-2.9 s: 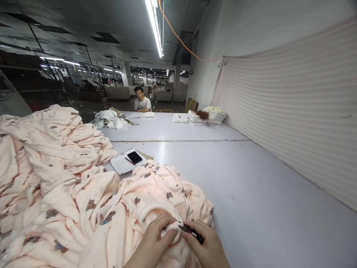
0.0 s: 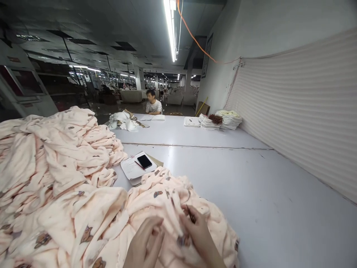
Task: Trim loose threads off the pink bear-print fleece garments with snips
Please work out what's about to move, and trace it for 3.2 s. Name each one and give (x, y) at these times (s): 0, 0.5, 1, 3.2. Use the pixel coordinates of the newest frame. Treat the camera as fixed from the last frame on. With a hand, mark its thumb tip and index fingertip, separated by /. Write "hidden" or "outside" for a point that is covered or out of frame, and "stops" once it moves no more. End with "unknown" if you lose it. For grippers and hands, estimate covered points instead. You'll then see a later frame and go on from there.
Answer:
black thread snips: (191, 214) (201, 210) (211, 217) outside
pink bear-print fleece garment: (137, 227) (144, 223) (143, 226) outside
right hand: (181, 211)/(180, 206) (196, 211)/(199, 205) (200, 218)/(199, 213) (203, 265)/outside

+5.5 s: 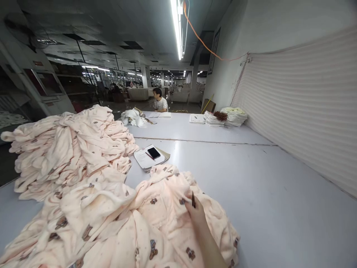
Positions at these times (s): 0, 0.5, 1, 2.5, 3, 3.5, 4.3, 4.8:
black thread snips: (194, 199) (201, 213) (212, 233) (207, 238) (188, 265) (183, 244) (178, 263) (170, 258)
pink bear-print fleece garment: (137, 223) (149, 208) (146, 218) (117, 234) (95, 260) (95, 253) (93, 251) (95, 249)

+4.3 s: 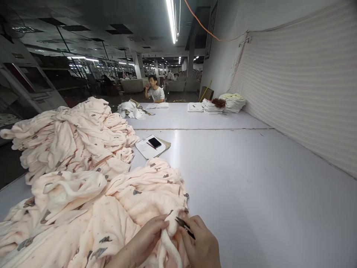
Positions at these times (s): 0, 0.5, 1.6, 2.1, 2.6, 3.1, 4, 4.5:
black thread snips: (185, 227) (177, 224) (183, 228) (173, 237) (200, 221) (194, 224) (181, 233) (184, 235)
pink bear-print fleece garment: (112, 221) (113, 220) (113, 217) (111, 223) (117, 218) (117, 219) (108, 228) (106, 228)
left hand: (170, 225)/(177, 222) (171, 231)/(175, 231) (148, 215)/(154, 215) (152, 227)/(151, 216) (171, 249)/(180, 243) (176, 265)/(172, 260) (165, 243)/(169, 236) (163, 244)/(169, 235)
right hand: (183, 226)/(180, 215) (179, 225)/(175, 227) (175, 228)/(176, 230) (172, 236)/(170, 234) (198, 223)/(195, 226) unknown

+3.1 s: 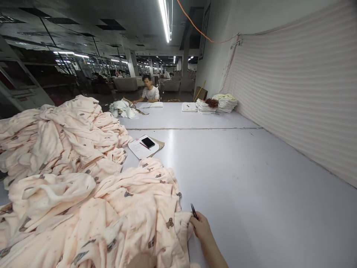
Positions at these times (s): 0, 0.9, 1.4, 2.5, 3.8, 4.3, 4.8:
black thread snips: (186, 222) (172, 231) (175, 233) (172, 233) (166, 261) outside (159, 265)
pink bear-print fleece garment: (106, 221) (95, 232) (94, 231) (93, 233) (96, 230) (91, 241) (96, 227)
left hand: (167, 264)/(163, 259) (156, 242)/(159, 235) (154, 244)/(160, 235) (153, 233)/(158, 239) (159, 230)/(156, 228) (142, 238)/(138, 246) unknown

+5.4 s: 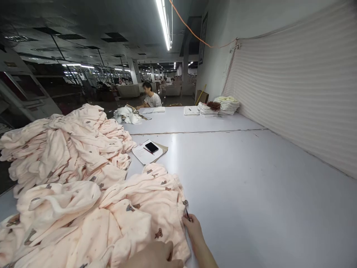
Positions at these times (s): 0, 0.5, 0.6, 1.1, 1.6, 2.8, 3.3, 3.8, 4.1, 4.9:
black thread snips: (188, 216) (187, 215) (189, 216) (183, 228) (189, 220) (170, 226) (172, 230) (171, 228) (172, 228) (183, 183)
pink bear-print fleece garment: (106, 226) (109, 217) (110, 217) (109, 220) (108, 221) (107, 218) (105, 219) (103, 222) (104, 222) (118, 202)
left hand: (175, 265)/(170, 261) (176, 230)/(178, 223) (175, 226)/(179, 224) (169, 221)/(172, 220) (168, 227)/(169, 225) (156, 227)/(154, 223) (158, 211)/(160, 217) (156, 217)/(159, 221) (157, 218)/(161, 219) unknown
right hand: (184, 212)/(184, 216) (184, 214)/(183, 221) (185, 214)/(185, 220) (178, 228)/(175, 224) (179, 221)/(179, 213) (168, 225)/(164, 222) (163, 231)/(165, 232) (170, 230)/(167, 225) (170, 228)/(168, 224) (179, 182)/(179, 182)

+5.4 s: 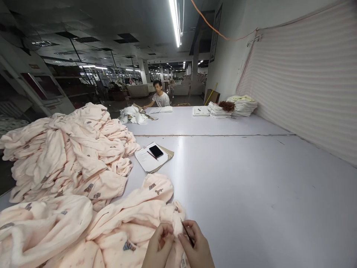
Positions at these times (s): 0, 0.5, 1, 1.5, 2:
left hand: (176, 236)/(174, 232) (173, 233)/(172, 229) (172, 234)/(173, 229) (172, 236)/(175, 230) (166, 222)/(171, 225)

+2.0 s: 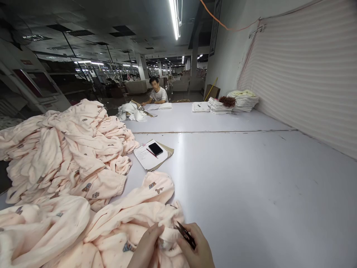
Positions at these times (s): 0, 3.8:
black thread snips: (186, 235) (178, 216)
pink bear-print fleece garment: (102, 234) (97, 229)
left hand: (166, 223)/(172, 225) (162, 200)/(162, 189)
right hand: (179, 235)/(178, 232) (168, 221)/(172, 219)

